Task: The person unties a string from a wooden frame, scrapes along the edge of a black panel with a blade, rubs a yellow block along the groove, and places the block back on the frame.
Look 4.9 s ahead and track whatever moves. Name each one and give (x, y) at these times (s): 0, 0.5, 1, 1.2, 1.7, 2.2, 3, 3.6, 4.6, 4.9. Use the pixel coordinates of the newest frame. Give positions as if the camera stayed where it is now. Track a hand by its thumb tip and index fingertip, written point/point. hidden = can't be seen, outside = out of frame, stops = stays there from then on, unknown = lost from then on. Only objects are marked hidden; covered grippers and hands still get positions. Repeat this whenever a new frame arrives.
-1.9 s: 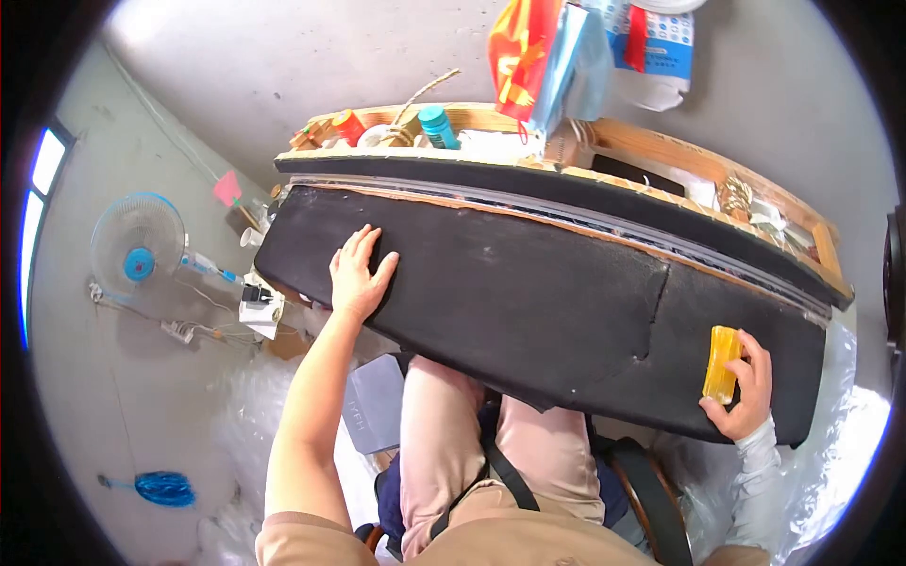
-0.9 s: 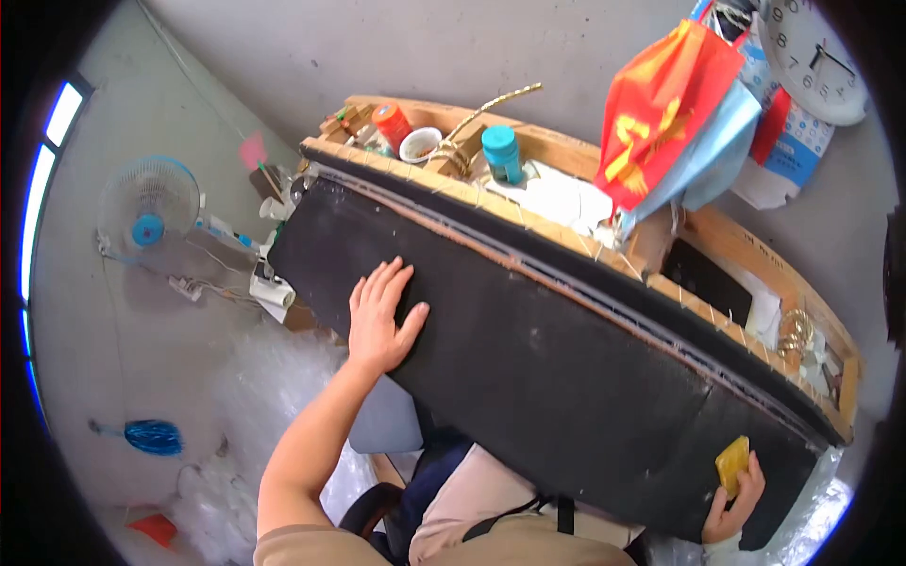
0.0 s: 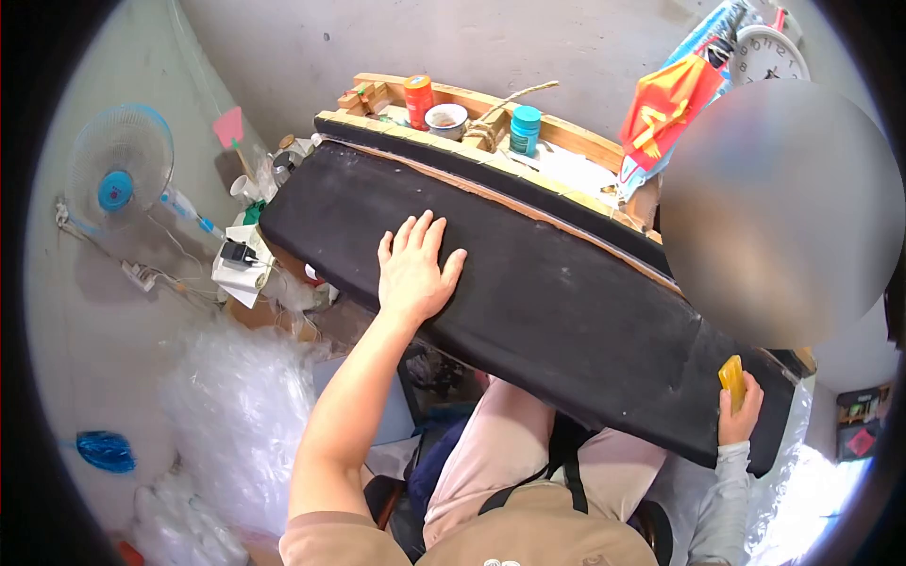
yellow wax block: (732, 379) (731, 380) (734, 373) (757, 372) (741, 334) (769, 352) (713, 312) (430, 241) (328, 136) (351, 143)
left hand: (459, 253)/(437, 219) (459, 253)/(437, 219) (459, 255)/(449, 222) (449, 249)/(440, 217) (446, 246)/(438, 218) (438, 239)/(428, 215) (451, 252)/(440, 221) (404, 228)/(436, 215) (343, 132)/(321, 128) (365, 140)/(354, 137)
right hand: (728, 394)/(746, 375) (723, 392)/(747, 369) (722, 384)/(742, 369) (747, 375)/(766, 368) (735, 340)/(749, 334) (757, 362)/(773, 351) (700, 317)/(723, 307) (421, 263)/(442, 234) (541, 307)/(550, 279) (542, 309)/(549, 283)

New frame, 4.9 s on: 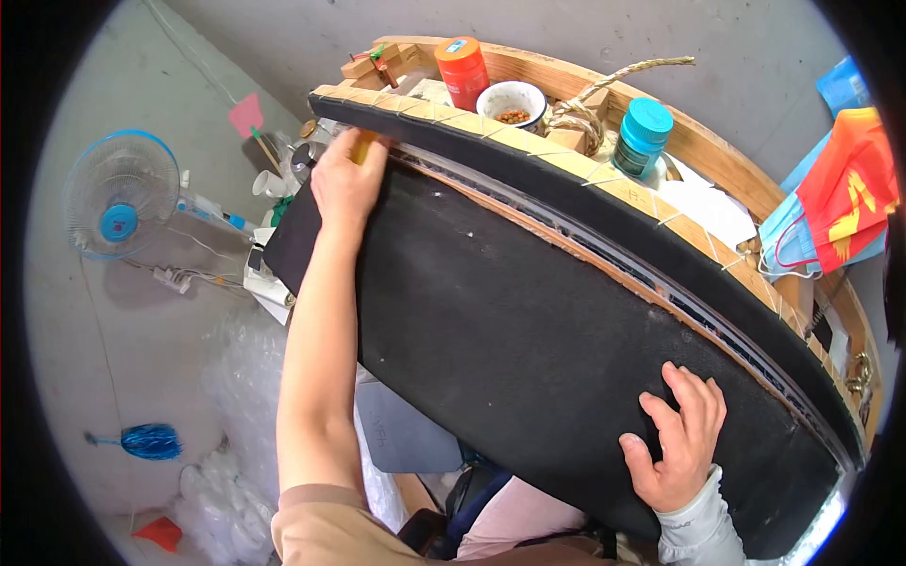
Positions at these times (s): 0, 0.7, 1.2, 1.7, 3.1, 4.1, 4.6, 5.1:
yellow wax block: (364, 146) (351, 138) (381, 152) (367, 148) (319, 162) (328, 152) (334, 134) (354, 145)
left hand: (384, 141)/(369, 136) (366, 129)/(353, 127) (387, 150)/(367, 137) (374, 148)/(355, 137) (309, 163)/(306, 162) (321, 156)/(318, 157) (340, 132)/(323, 126) (362, 148)/(344, 135)

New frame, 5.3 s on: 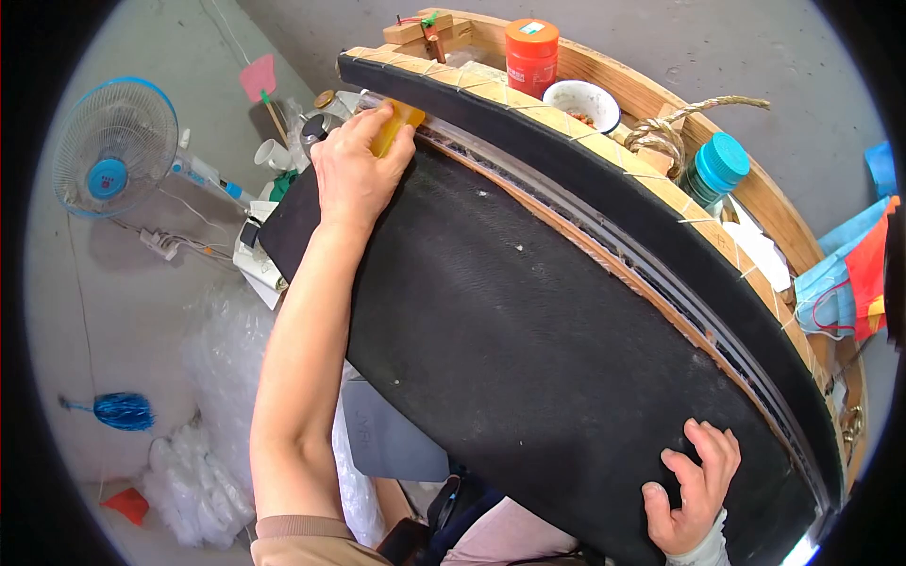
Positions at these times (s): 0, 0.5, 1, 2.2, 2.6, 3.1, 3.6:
yellow wax block: (396, 126) (404, 128) (377, 110) (747, 559) hidden hidden hidden
left hand: (407, 131)/(389, 110) (415, 131)/(399, 109) (388, 112)/(374, 97) outside/(769, 551) (684, 519)/(700, 483) (702, 520)/(718, 491) (677, 516)/(692, 489)

